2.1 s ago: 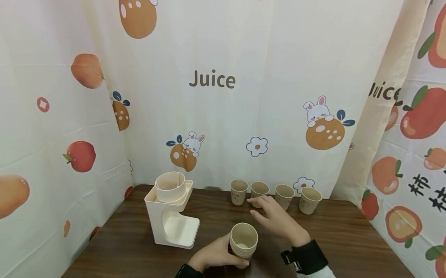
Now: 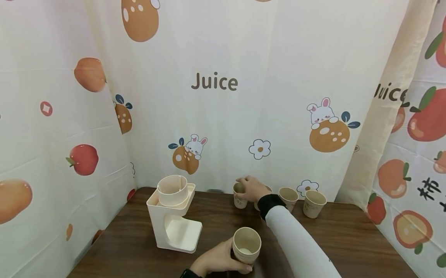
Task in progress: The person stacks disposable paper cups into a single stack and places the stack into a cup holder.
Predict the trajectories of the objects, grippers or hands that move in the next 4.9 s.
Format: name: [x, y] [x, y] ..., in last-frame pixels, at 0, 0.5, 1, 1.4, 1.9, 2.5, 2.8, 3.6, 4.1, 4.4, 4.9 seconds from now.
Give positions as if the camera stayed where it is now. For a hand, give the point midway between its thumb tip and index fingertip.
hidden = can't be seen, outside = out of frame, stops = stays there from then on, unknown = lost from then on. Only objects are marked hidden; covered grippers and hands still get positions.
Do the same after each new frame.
brown paper cup: [240, 196] [240, 196] [240, 199] [241, 201] [239, 204] [245, 206] [249, 207] [255, 214] [256, 219] [255, 222] [251, 228]
right hand: [236, 189] [233, 193] [232, 196] [232, 198] [231, 200] [237, 203] [242, 203] [248, 213] [248, 218] [247, 222] [241, 228]

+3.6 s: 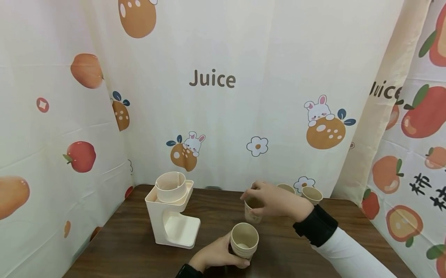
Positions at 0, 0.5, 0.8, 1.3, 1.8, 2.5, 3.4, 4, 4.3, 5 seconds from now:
brown paper cup: [253, 210] [254, 214] [253, 217] [249, 223] [244, 230] [242, 239] [243, 240] hidden hidden hidden
left hand: [247, 249] [247, 250] [248, 249] [248, 249] [247, 250] [249, 257] [249, 260] [247, 250] stops
right hand: [246, 209] [246, 214] [245, 218] [240, 224] [234, 234] [235, 244] [234, 245] [243, 224] [250, 216] [256, 196]

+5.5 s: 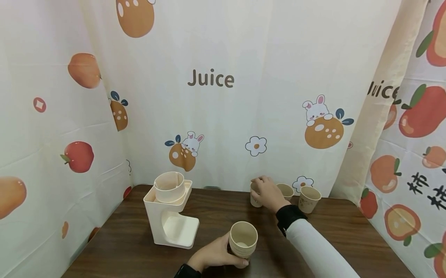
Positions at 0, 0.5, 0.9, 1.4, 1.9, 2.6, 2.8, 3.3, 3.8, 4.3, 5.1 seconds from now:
brown paper cup: [256, 196] [256, 196] [256, 196] [256, 200] [256, 204] [259, 207] [260, 208] [259, 206] [259, 208] [254, 215] [244, 227]
right hand: [253, 188] [252, 185] [250, 189] [250, 194] [250, 199] [253, 203] [253, 203] [252, 200] [252, 202] [247, 210] [236, 222]

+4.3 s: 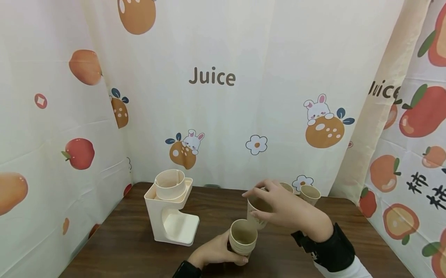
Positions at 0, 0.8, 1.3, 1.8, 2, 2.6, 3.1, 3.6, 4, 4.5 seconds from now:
stack of paper cups: [243, 239] [243, 246] [242, 247] [242, 248] [241, 248] [241, 247] [241, 247] [242, 243] [243, 239] [244, 238]
brown paper cup: [258, 213] [247, 224] [243, 228] [242, 233] [241, 235] [241, 236] [242, 236] [242, 233] hidden hidden
right hand: [248, 208] [237, 220] [233, 228] [232, 237] [232, 238] [232, 242] [232, 240] [237, 232] [250, 224] [260, 213]

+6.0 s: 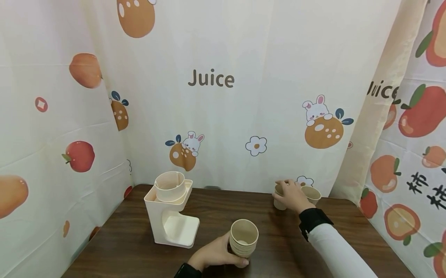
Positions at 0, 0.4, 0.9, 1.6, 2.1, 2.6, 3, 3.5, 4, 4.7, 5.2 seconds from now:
brown paper cup: [279, 198] [279, 198] [279, 199] [278, 202] [277, 206] [275, 214] [273, 217] [270, 216] [266, 217] [248, 224] [245, 227]
right hand: [276, 190] [275, 190] [274, 192] [272, 195] [271, 201] [267, 209] [265, 212] [262, 208] [258, 208] [237, 219] [234, 224]

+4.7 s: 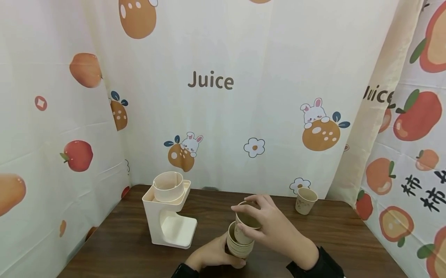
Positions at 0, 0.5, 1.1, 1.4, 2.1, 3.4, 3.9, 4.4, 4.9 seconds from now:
brown paper cup: [247, 223] [243, 226] [241, 232] [239, 235] [240, 235] hidden hidden hidden hidden
right hand: [235, 219] [232, 224] [230, 238] [229, 240] [230, 241] [260, 224] [277, 211] [293, 201] [302, 193]

